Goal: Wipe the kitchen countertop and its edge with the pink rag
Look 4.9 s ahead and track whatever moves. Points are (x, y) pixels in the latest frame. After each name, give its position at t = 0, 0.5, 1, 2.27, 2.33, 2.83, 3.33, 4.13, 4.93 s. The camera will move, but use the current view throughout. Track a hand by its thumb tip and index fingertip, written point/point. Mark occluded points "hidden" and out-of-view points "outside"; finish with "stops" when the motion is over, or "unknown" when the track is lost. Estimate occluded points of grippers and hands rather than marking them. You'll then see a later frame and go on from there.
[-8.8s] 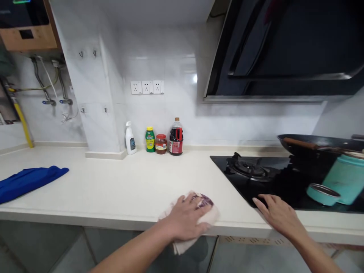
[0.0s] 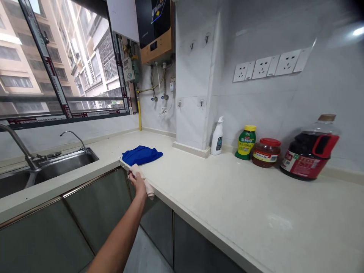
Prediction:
pink rag: (141, 180) (158, 195) (189, 219) outside outside outside hidden hidden outside
left hand: (137, 171)/(133, 171) (151, 184)/(149, 186) (183, 205)/(175, 206) outside outside (269, 254)/(260, 245) (238, 211)/(231, 210) (235, 211)/(230, 211) (239, 216)/(234, 215)

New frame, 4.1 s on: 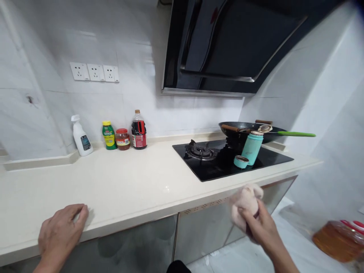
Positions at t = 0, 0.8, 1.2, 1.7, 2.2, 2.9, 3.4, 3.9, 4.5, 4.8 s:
pink rag: (246, 206) (164, 207) (189, 176) (187, 184) (165, 158) (147, 165) (160, 175) (132, 210) (179, 199) (174, 184)
left hand: (83, 208)/(84, 211) (84, 211)/(86, 212) (83, 213)/(86, 214) (61, 215)/(64, 215) (60, 217)/(59, 217) (54, 215)/(55, 218) (55, 214)/(58, 215) (53, 214)/(56, 217) stops
right hand: (239, 207)/(242, 199) (163, 205)/(161, 197) (188, 177)/(186, 168) (183, 182)/(181, 174) (160, 157)/(163, 152) (146, 166)/(144, 160) (157, 177)/(155, 168) (133, 213)/(127, 198) (179, 202)/(177, 188) (172, 181)/(170, 175)

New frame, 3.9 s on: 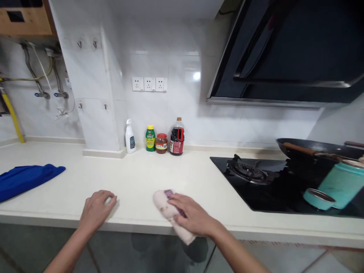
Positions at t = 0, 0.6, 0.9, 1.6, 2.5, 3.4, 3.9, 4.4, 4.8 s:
pink rag: (173, 215) (223, 219) (214, 200) (253, 227) (224, 204) (165, 166) (127, 169) (131, 185) (175, 168)
left hand: (114, 197)/(114, 200) (115, 197)/(115, 200) (114, 197)/(114, 199) (114, 197)/(113, 198) (113, 197)/(114, 199) (110, 200)/(114, 196) (105, 198)/(109, 196) stops
right hand: (176, 218)/(169, 201) (223, 223)/(219, 205) (214, 196)/(210, 188) (259, 227)/(247, 209) (225, 202)/(222, 193) (163, 165)/(164, 160) (124, 170)/(124, 165) (133, 188)/(127, 180) (171, 166)/(172, 162)

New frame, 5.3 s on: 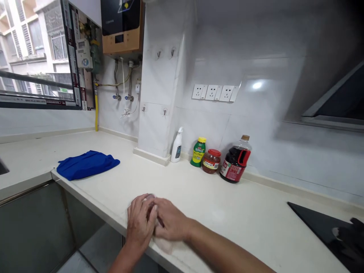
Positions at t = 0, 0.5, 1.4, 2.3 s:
pink rag: (158, 227) (270, 226) (169, 248) hidden
left hand: (153, 207)/(155, 201) (156, 206)/(156, 205) (156, 203)/(155, 205) (161, 208)/(158, 207)
right hand: (154, 227)/(146, 206) (265, 222)/(263, 212) outside/(167, 246) unknown

